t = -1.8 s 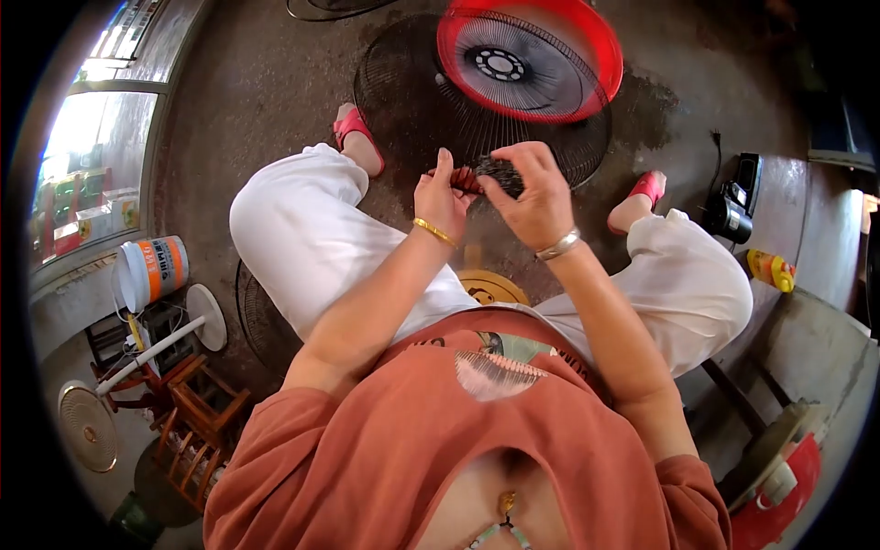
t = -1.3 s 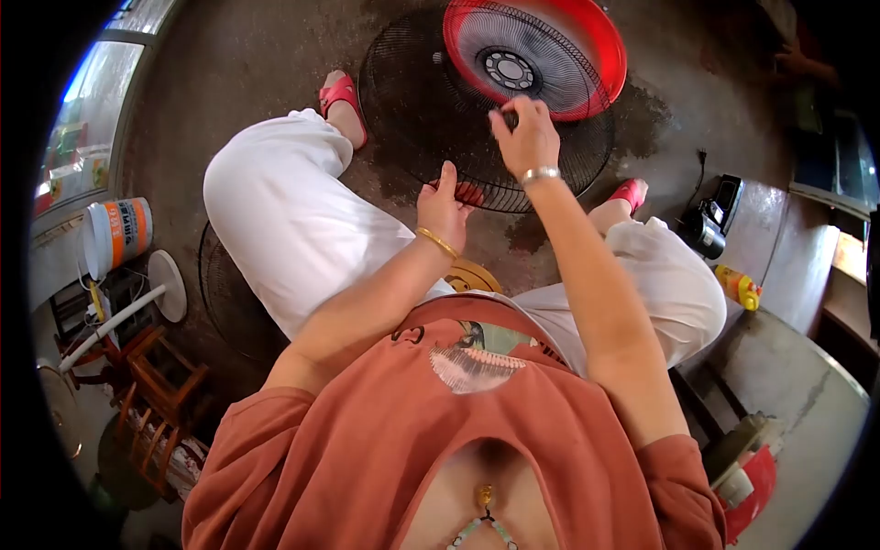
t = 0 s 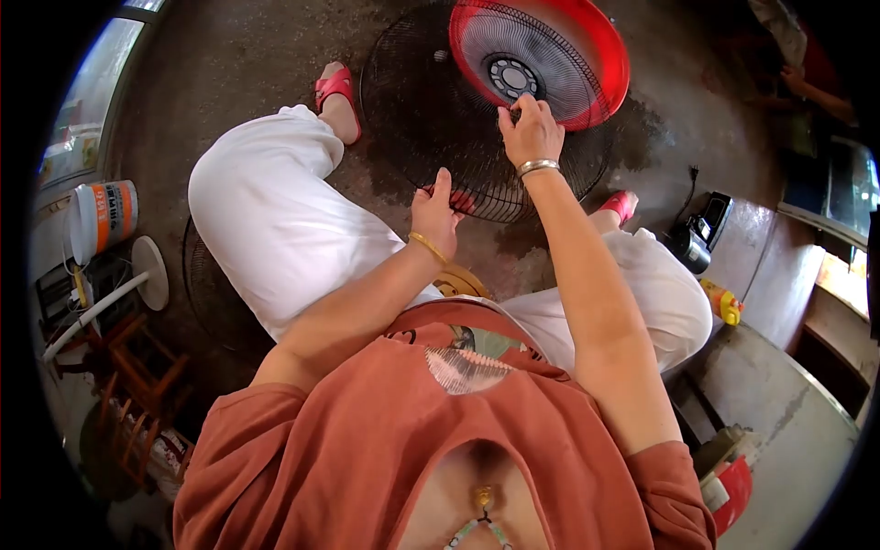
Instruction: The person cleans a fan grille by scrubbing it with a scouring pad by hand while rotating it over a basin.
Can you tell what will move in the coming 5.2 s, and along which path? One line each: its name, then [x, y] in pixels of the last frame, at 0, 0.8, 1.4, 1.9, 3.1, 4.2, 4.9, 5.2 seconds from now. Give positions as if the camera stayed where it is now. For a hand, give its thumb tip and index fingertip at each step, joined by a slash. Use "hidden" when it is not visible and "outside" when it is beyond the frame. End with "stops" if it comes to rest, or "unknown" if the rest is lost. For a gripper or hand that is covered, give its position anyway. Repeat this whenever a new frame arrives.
black wire fan grille: [510, 80] [509, 86] [521, 88] [525, 94] stops
steel wool scouring pad: [516, 114] [508, 124] [527, 100] [521, 156] [529, 125] [536, 140] [549, 116] [536, 132]
left hand: [440, 167]/[445, 186] [429, 171]/[431, 189] [442, 171]/[443, 191] [440, 171]/[443, 189] [428, 159]/[426, 183] [425, 154]/[425, 177] [431, 158]/[429, 182] [433, 159]/[431, 183]
right hand: [504, 110]/[519, 112] [496, 122]/[511, 122] [516, 101]/[531, 98] [511, 161]/[524, 147] [521, 125]/[532, 117] [529, 145]/[533, 133] [532, 117]/[543, 116] [526, 132]/[537, 126]

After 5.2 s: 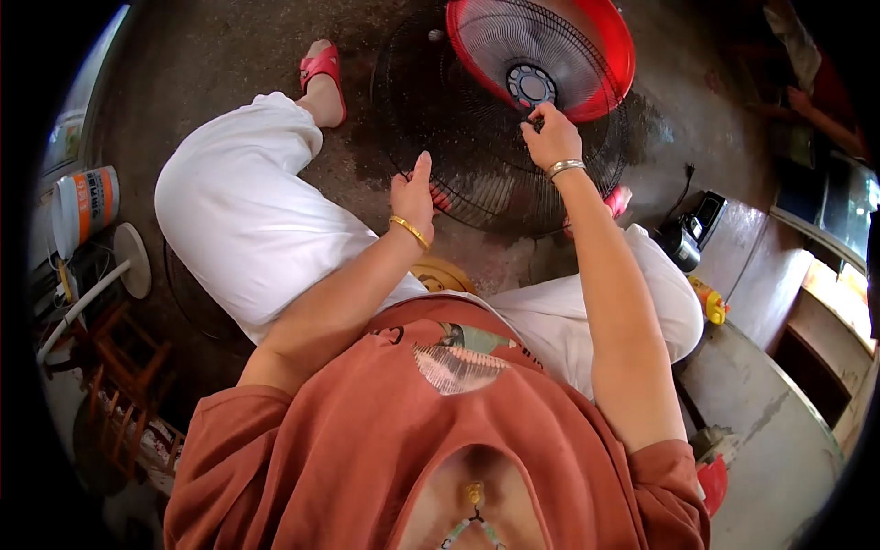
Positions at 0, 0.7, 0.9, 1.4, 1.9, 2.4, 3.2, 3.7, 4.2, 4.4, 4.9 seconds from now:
black wire fan grille: [528, 88] [524, 77] [525, 82] [534, 89] [531, 94] [536, 76] [525, 70] [522, 65] stops
steel wool scouring pad: [535, 125] [512, 93] [553, 87] [522, 214] [521, 169] [552, 216] [536, 110] [579, 152] [584, 192] [559, 182] [560, 139]
left hand: [423, 151]/[419, 176] [423, 146]/[419, 170] [423, 146]/[420, 171] [424, 144]/[422, 171] [416, 141]/[412, 173] [430, 141]/[433, 164] [438, 138]/[420, 159] [436, 128]/[410, 151] [430, 129]/[405, 150] stops
right hand: [524, 125]/[536, 119] [499, 92]/[510, 85] [529, 83]/[542, 82] [511, 204]/[524, 200] [506, 170]/[518, 166] [528, 214]/[539, 208] [520, 110]/[535, 107] [559, 147]/[569, 140] [563, 189]/[571, 184] [546, 178]/[556, 174] [544, 136]/[556, 129]

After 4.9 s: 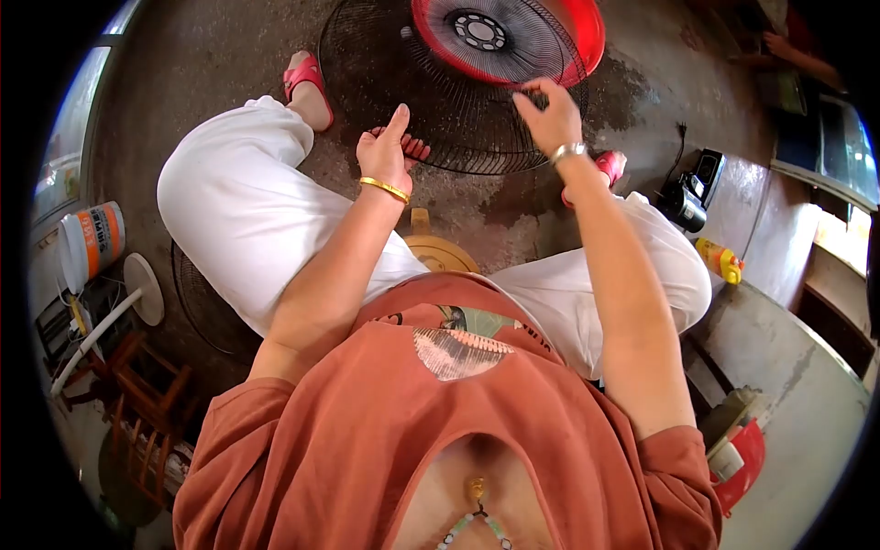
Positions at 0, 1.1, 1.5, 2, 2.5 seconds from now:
steel wool scouring pad: [535, 99] [490, 143] [489, 94] [462, 124] [453, 139]
right hand: [517, 98]/[529, 90] [477, 138]/[488, 132] [480, 87]/[490, 83] [450, 118]/[461, 113] [443, 135]/[455, 128]

